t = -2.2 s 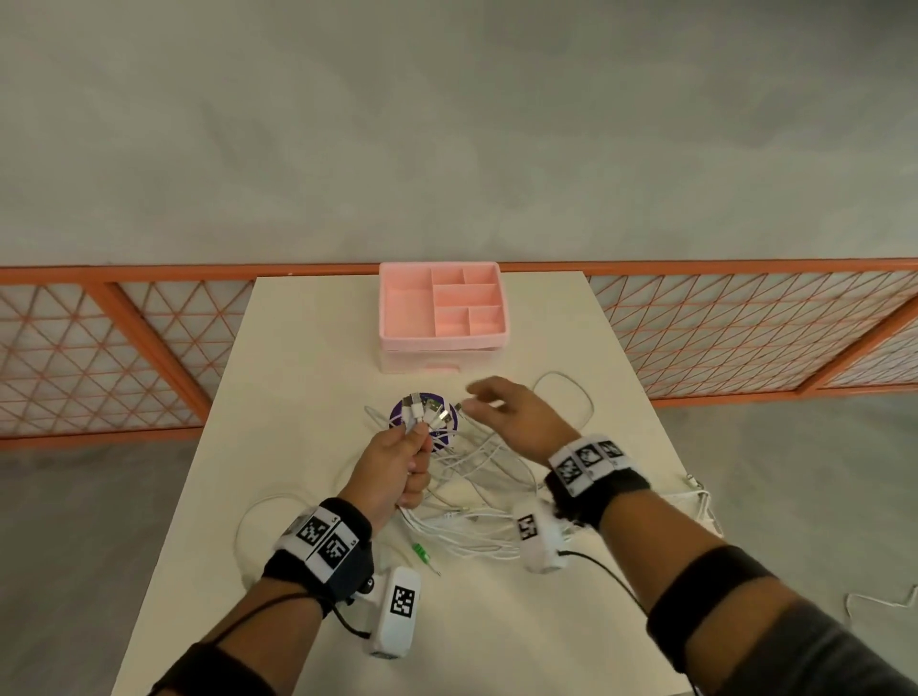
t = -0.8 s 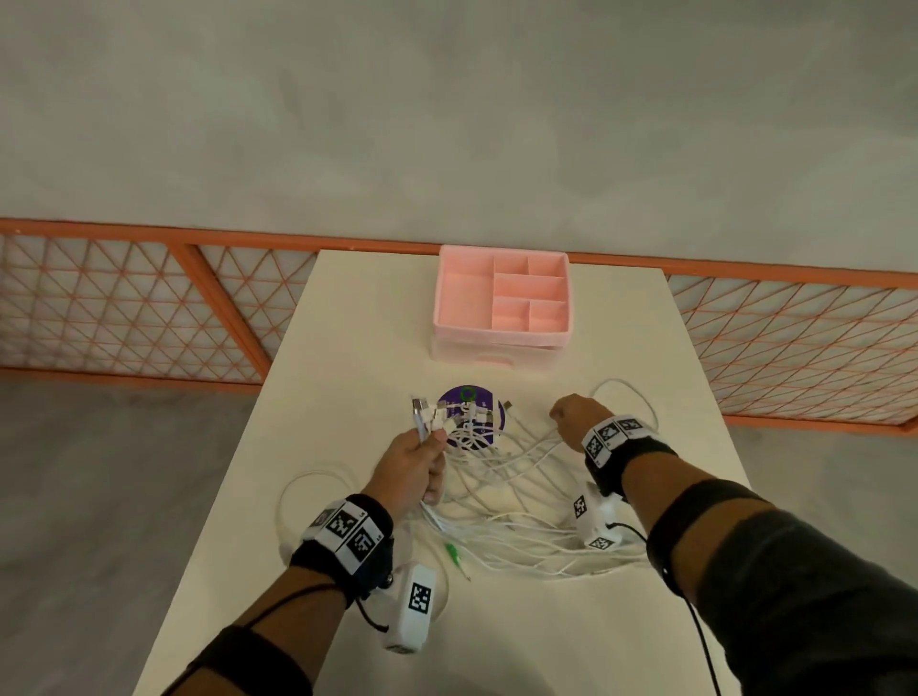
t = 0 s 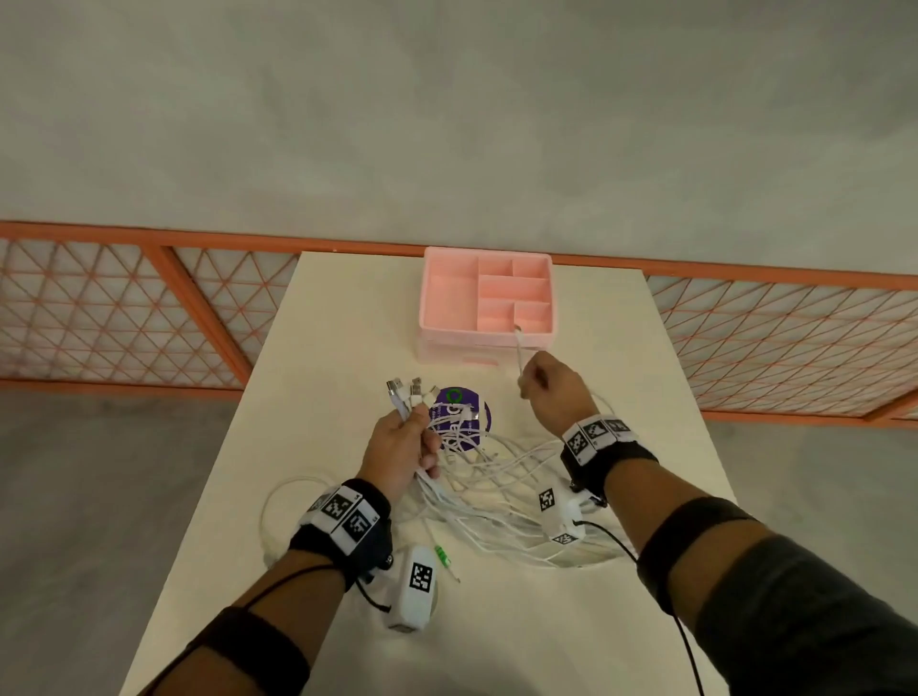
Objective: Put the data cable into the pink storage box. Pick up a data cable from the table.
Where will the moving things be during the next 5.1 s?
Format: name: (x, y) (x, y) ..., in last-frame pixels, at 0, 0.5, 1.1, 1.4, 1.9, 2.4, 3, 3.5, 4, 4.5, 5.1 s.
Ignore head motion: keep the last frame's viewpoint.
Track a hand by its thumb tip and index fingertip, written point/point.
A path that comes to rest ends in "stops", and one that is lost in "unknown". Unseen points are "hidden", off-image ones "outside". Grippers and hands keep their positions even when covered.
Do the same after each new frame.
bunch of white data cables: (480, 499) (460, 502) (463, 486) (480, 490) (496, 507) (488, 502) (492, 505) (490, 490) (481, 496) (483, 501) (490, 500)
left hand: (422, 408)/(429, 428) (434, 391)/(448, 424) (396, 395)/(406, 412) (398, 382)/(396, 414) (433, 386)/(436, 410) (466, 380)/(473, 407) (452, 399)/(448, 416) (454, 380)/(444, 401) (458, 397)/(449, 417) (456, 396)/(455, 417) (453, 390)/(447, 407)
right hand: (531, 379)/(529, 385) (453, 440)/(455, 442) (474, 454)/(470, 456) (534, 465)/(534, 468) (613, 406)/(589, 393) (504, 401)/(491, 394) (565, 347)/(556, 332) (559, 380)/(559, 385) (521, 394)/(511, 362) (532, 314)/(520, 323) (571, 351)/(591, 293)

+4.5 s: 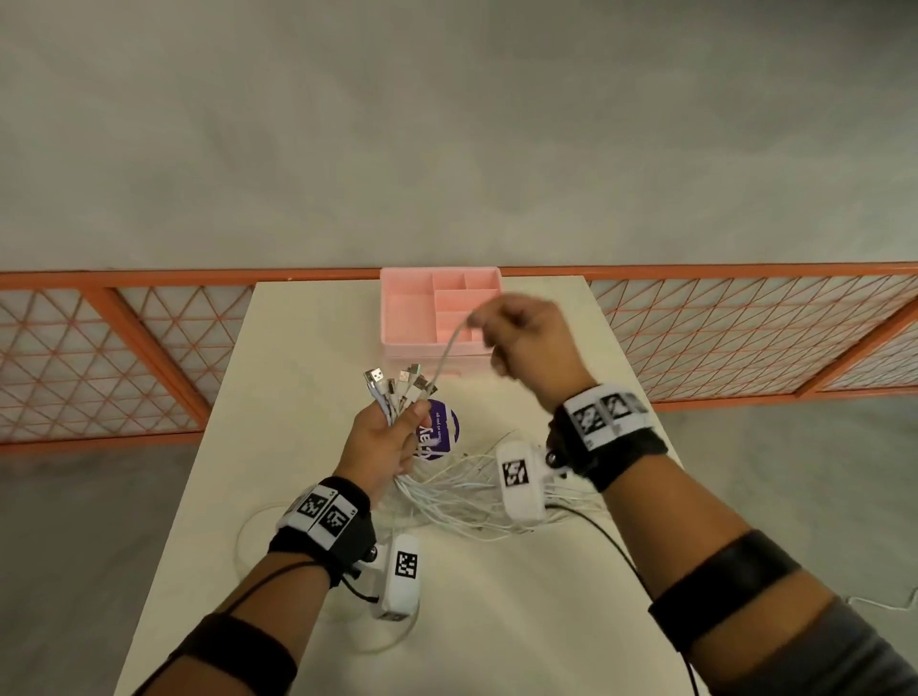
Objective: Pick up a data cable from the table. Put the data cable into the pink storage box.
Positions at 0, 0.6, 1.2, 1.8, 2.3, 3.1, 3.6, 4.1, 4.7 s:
bunch of white data cables: (456, 495) (463, 495) (477, 500) (488, 472) (445, 443) (498, 483) (468, 524) (416, 553) (382, 564)
left hand: (422, 402)/(423, 422) (418, 397)/(414, 413) (437, 394)/(453, 408) (423, 328)/(438, 349) (325, 300)/(347, 319) (405, 402)/(408, 425) (399, 441)/(386, 469) (401, 516)/(386, 530) (368, 546)/(362, 551)
right hand: (483, 317)/(473, 326) (522, 349)/(535, 296) (547, 354)/(548, 356) (588, 336)/(597, 326) (474, 459)/(499, 478) (728, 411)/(726, 431) (580, 534)/(583, 493) (374, 488)/(393, 492) (335, 490)/(355, 505)

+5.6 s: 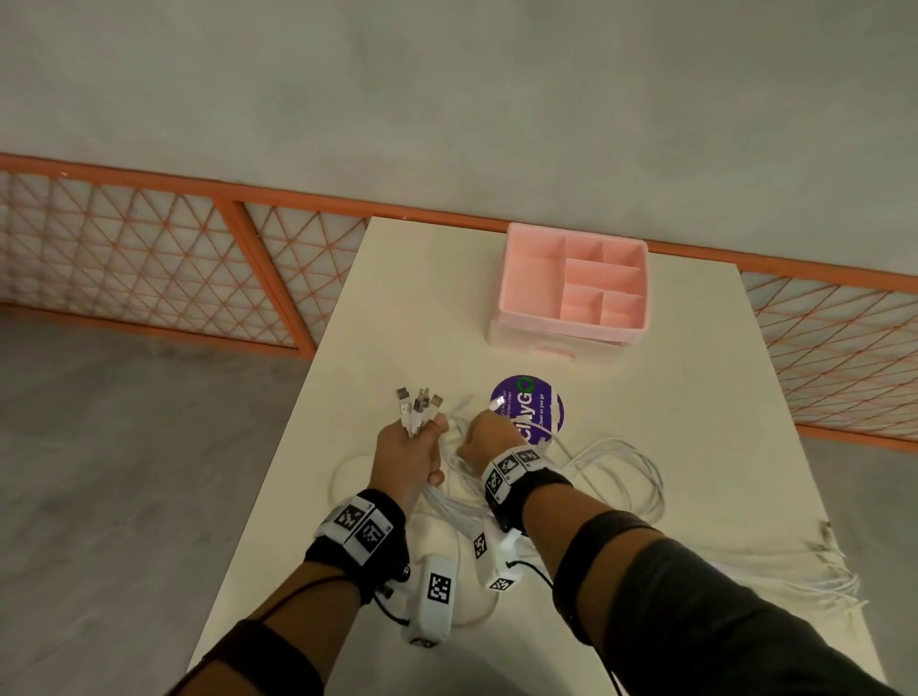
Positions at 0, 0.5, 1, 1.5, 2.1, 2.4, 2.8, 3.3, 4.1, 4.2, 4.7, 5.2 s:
bunch of white data cables: (452, 502) (486, 484) (510, 514) (517, 519) (547, 569) (524, 505) (543, 536) (537, 519) (552, 543) (555, 549) (539, 504) (532, 518)
left hand: (440, 421)/(441, 436) (471, 392)/(467, 394) (503, 412)/(508, 412) (499, 423)/(496, 424) (514, 469)/(519, 468) (476, 391)/(483, 389) (517, 408)/(519, 423) (487, 422)/(482, 444) (506, 428)/(502, 451) (491, 436)/(491, 462) (523, 397)/(513, 418) (525, 413)/(526, 421)
right hand: (465, 448)/(471, 450) (476, 416)/(481, 420) (520, 373)/(527, 377) (521, 419)/(511, 395) (535, 300)/(529, 327) (533, 378)/(529, 388) (570, 297)/(564, 332) (682, 350)/(669, 352) (645, 226)/(631, 244) (738, 180)/(720, 195) (589, 354)/(618, 289) (570, 324)/(545, 352)

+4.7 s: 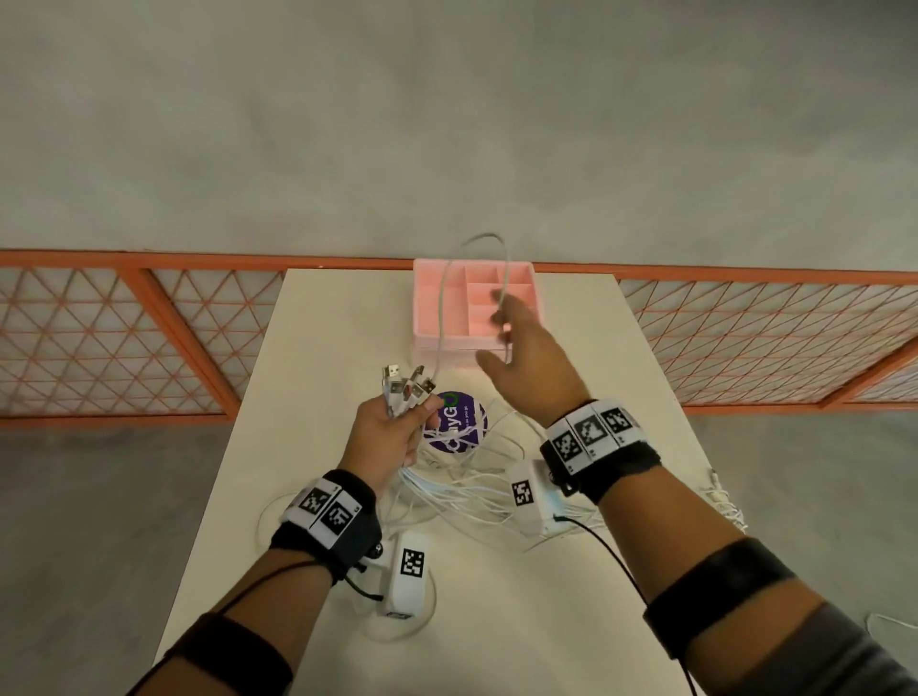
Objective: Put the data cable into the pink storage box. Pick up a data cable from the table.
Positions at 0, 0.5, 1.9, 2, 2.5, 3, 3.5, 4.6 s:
bunch of white data cables: (462, 491) (455, 501) (467, 482) (462, 482) (492, 518) (467, 492) (459, 487) (511, 495)
left hand: (434, 398)/(430, 421) (437, 412)/(441, 420) (458, 371)/(468, 364) (481, 375)/(480, 389) (435, 438)/(426, 466) (447, 402)/(445, 417) (408, 393)/(430, 410) (393, 378)/(413, 384)
right hand: (481, 352)/(495, 296) (459, 328)/(444, 355) (514, 277)/(499, 279) (497, 292)/(482, 293) (638, 224)/(628, 215) (464, 389)/(467, 409) (470, 378)/(472, 378) (702, 370)/(683, 395)

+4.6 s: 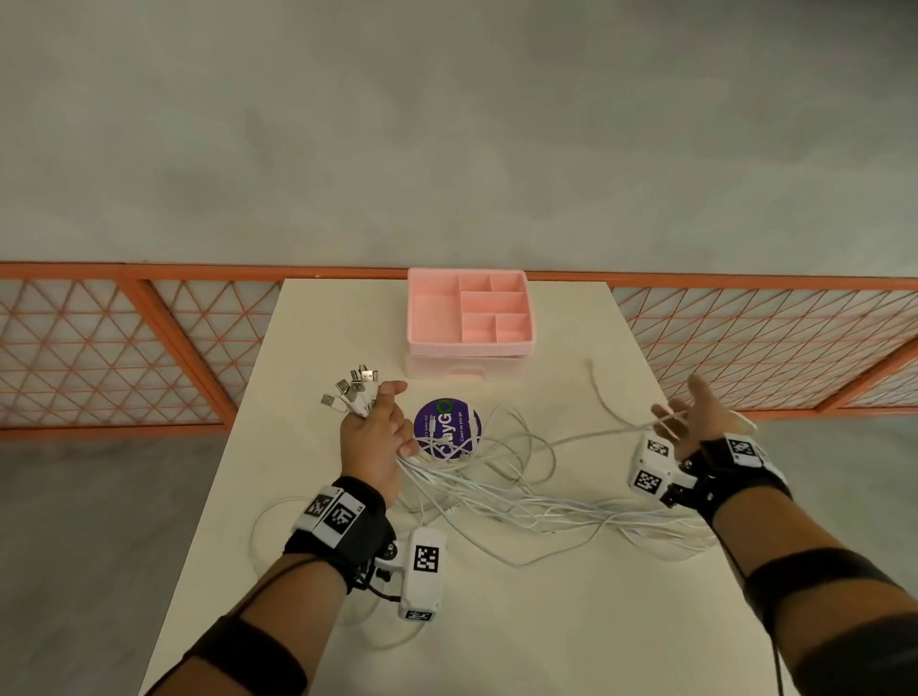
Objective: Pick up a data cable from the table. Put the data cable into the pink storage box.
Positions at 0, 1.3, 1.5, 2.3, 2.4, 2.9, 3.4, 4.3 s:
bunch of white data cables: (502, 499) (522, 486) (529, 518) (460, 535) (449, 535) (464, 522) (483, 517) (448, 513)
left hand: (385, 384)/(405, 389) (397, 408)/(403, 428) (429, 439)/(433, 463) (398, 440)/(406, 461) (396, 438)/(406, 456) (397, 424)/(410, 432) (410, 405)/(422, 406) (385, 413)/(409, 432)
right hand: (689, 375)/(672, 400) (728, 468)/(733, 478) (723, 473)/(729, 481) (468, 442)/(456, 435) (444, 464)/(432, 452) (451, 359)/(448, 366) (518, 355)/(508, 358) (435, 415)/(423, 437)

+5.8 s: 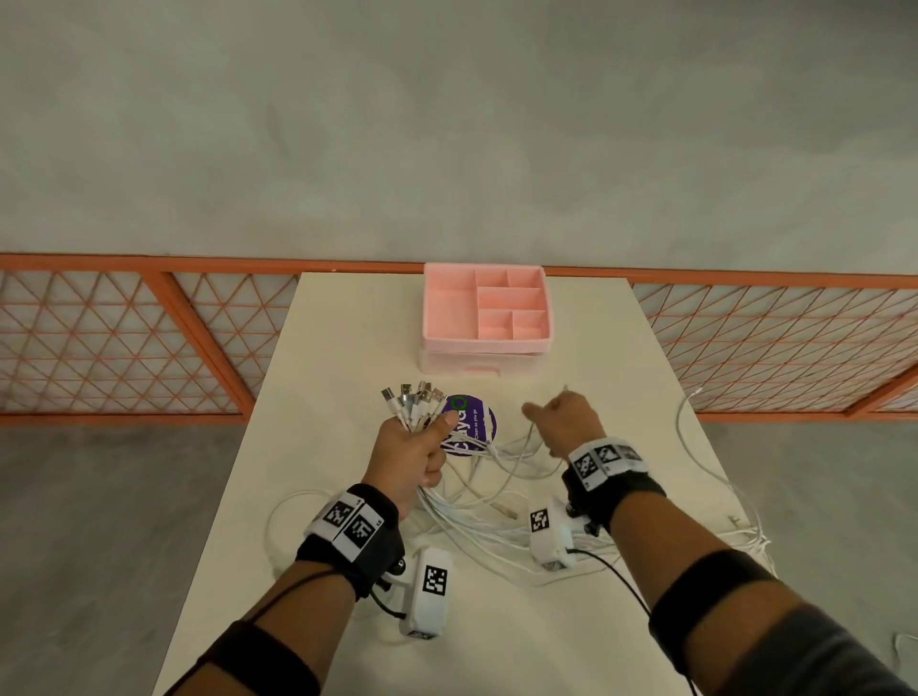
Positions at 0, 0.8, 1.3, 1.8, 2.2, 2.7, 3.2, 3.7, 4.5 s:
bunch of white data cables: (480, 517) (486, 497) (505, 512) (481, 513) (497, 520) (483, 514) (503, 520) (491, 510) (471, 490)
left hand: (453, 418)/(435, 437) (462, 380)/(471, 382) (446, 401)/(444, 408) (458, 413)/(455, 420) (437, 418)/(436, 425) (470, 409)/(469, 421) (454, 412)/(454, 424) (437, 398)/(440, 411) (403, 349)/(412, 390)
right hand: (524, 410)/(543, 421) (480, 386)/(480, 408) (583, 308)/(568, 323) (477, 419)/(479, 430) (593, 304)/(580, 303) (481, 412)/(486, 432) (572, 311)/(555, 312) (511, 379)/(512, 390) (415, 469)/(433, 471)

